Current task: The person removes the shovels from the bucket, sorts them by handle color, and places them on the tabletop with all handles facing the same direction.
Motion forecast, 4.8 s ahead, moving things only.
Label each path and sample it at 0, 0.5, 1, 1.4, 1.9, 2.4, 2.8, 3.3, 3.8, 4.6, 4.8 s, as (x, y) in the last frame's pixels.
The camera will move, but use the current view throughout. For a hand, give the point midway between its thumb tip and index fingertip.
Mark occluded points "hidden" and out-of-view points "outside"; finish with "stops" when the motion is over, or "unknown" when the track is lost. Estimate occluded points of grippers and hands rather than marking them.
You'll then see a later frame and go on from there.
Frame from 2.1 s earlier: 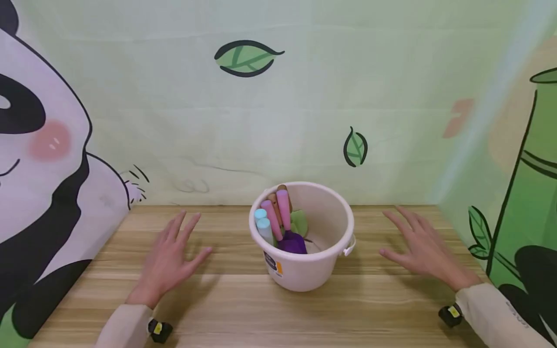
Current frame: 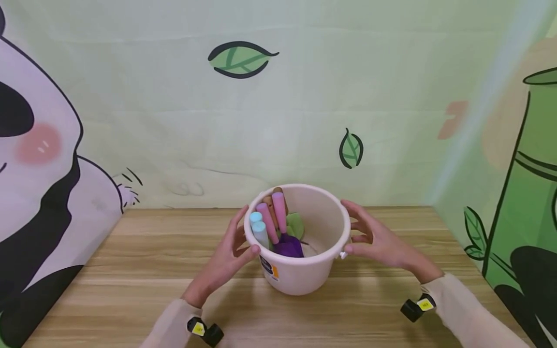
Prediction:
white plastic bucket: (297, 244) (297, 243) (296, 243) (289, 243) (272, 243) (251, 243) (230, 244) (207, 246) (186, 248) (162, 250) (162, 250)
right hand: (334, 219) (333, 220) (332, 218) (324, 217) (308, 215) (286, 215) (267, 215) (245, 215) (227, 215) (203, 214) (204, 214)

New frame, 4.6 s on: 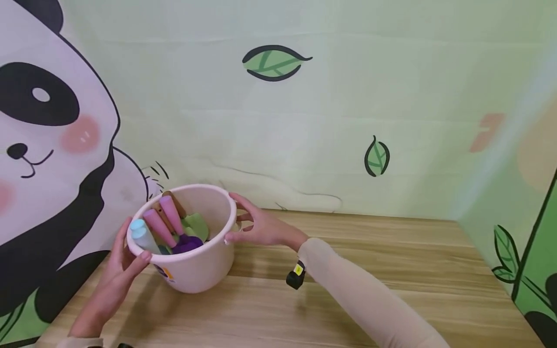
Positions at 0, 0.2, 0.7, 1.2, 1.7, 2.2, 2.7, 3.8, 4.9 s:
right hand: (227, 211) (228, 211) (226, 210) (227, 209) (225, 201) (212, 198) (187, 200) (150, 228) (149, 238)

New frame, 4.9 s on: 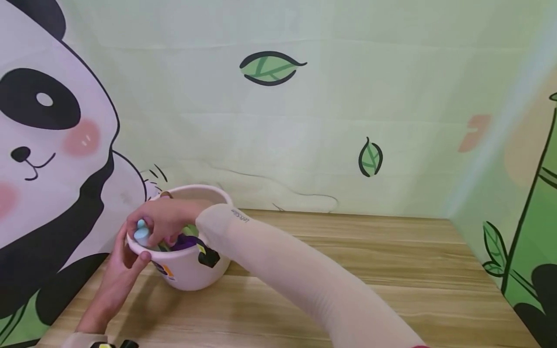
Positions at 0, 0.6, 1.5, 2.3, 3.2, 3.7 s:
light blue shovel: (149, 242) (153, 240) (166, 241) (183, 228) (192, 181) (233, 161)
right hand: (150, 238) (155, 232) (164, 222) (180, 200) (199, 147) (234, 128)

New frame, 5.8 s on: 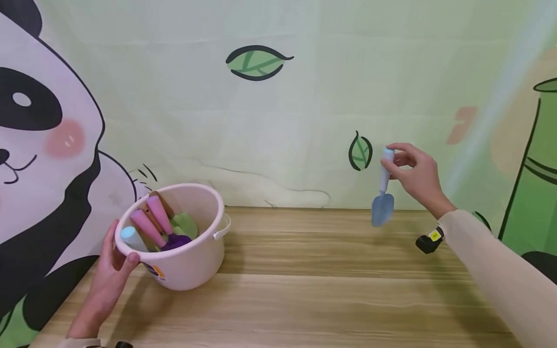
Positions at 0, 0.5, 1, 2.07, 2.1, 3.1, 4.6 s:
light blue shovel: (384, 189) (408, 209) (420, 225) (422, 232) (421, 233) (417, 254) (416, 257)
right hand: (372, 157) (394, 174) (403, 187) (402, 192) (402, 193) (387, 214) (386, 220)

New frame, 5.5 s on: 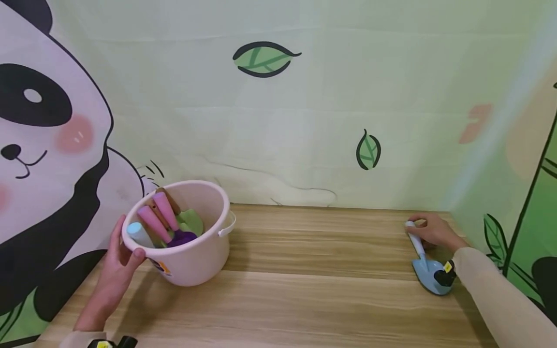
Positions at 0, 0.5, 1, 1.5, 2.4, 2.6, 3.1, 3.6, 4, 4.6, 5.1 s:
right hand: (394, 222) (394, 221) (396, 217) (391, 207) (362, 197) (354, 194) (333, 191) (311, 183) (290, 176) (256, 171) (228, 172)

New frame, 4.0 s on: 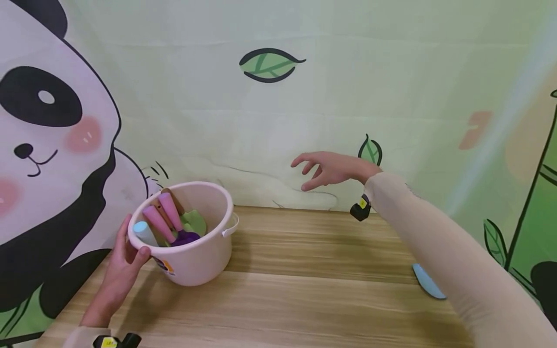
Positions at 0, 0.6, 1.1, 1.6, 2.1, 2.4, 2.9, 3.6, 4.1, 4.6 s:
right hand: (293, 178) (259, 173) (233, 173) (205, 185) (176, 199) (153, 209) (148, 225) (146, 233) (150, 230) (154, 225)

